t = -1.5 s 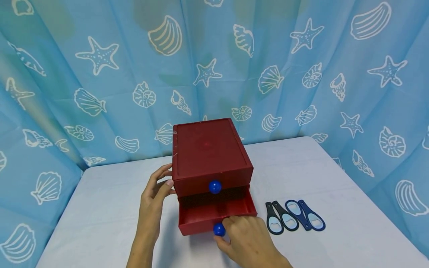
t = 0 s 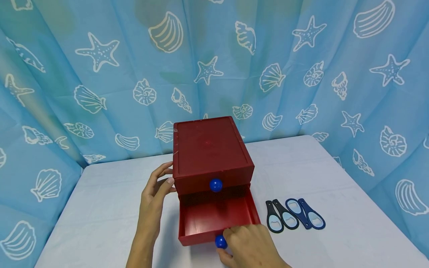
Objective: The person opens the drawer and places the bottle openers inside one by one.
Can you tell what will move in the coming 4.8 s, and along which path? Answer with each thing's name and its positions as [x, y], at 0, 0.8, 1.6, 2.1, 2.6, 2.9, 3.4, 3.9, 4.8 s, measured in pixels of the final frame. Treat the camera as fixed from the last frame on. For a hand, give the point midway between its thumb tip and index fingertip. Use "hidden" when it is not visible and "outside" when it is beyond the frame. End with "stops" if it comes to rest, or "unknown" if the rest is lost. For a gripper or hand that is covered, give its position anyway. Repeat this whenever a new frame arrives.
black bottle opener: [273, 217] [273, 217] [273, 217] [274, 217] [275, 218] [278, 215] [281, 209] [279, 206] [263, 200]
right hand: [225, 241] [268, 191] [270, 202] [270, 203] [270, 205] [271, 201] [276, 195] [275, 190] [267, 187]

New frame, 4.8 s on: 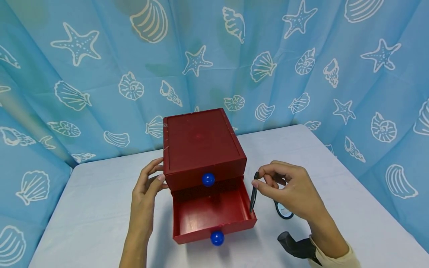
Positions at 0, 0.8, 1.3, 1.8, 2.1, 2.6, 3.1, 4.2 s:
black bottle opener: [254, 194] [241, 195] [239, 196] [236, 196] [235, 196] [234, 200] [224, 210] [224, 210]
right hand: [258, 180] [247, 184] [246, 184] [241, 185] [239, 186] [235, 191] [245, 182] [265, 173]

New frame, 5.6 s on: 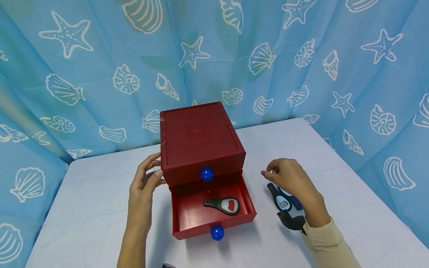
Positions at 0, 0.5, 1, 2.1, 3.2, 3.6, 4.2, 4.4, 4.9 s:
black bottle opener: [280, 198] [280, 198] [280, 198] [279, 199] [279, 199] [273, 198] [264, 187] stops
right hand: [266, 173] [267, 175] [269, 179] [270, 183] [270, 185] [267, 183] [263, 171] stops

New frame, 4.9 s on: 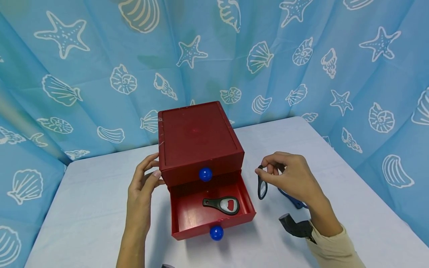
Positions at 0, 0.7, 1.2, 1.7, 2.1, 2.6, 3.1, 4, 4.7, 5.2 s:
red drawer with blue knob: [212, 212] [212, 212] [212, 212] [212, 212] [212, 212] [212, 212] [212, 213] [213, 211] [212, 210] [211, 204]
black bottle opener: [262, 184] [255, 184] [252, 184] [243, 190] [241, 191] [218, 214] stops
right hand: [262, 169] [258, 170] [257, 171] [248, 177] [245, 179] [241, 180] [231, 210] [228, 211] [227, 210] [227, 196]

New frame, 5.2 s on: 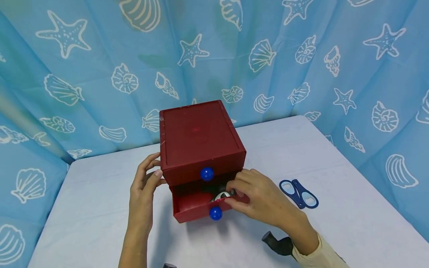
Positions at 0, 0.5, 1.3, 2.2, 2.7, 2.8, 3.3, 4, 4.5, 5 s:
red drawer with blue knob: [212, 203] [212, 200] [211, 197] [209, 193] [209, 192] [209, 192] [208, 191] [207, 187] stops
right hand: [229, 195] [228, 190] [228, 185] [228, 178] [227, 176] [227, 176] [226, 176] [220, 192] [215, 202] [217, 205]

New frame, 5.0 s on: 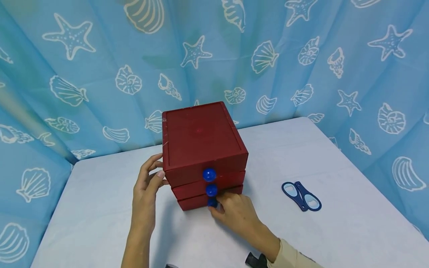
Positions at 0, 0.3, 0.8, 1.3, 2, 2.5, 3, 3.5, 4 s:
red drawer with blue knob: [210, 201] [211, 203] [212, 208] [213, 214] [213, 215] [214, 220] [216, 223] stops
right hand: [219, 207] [221, 212] [221, 221] [223, 231] [222, 233] [222, 239] [252, 231] [304, 206] [305, 209]

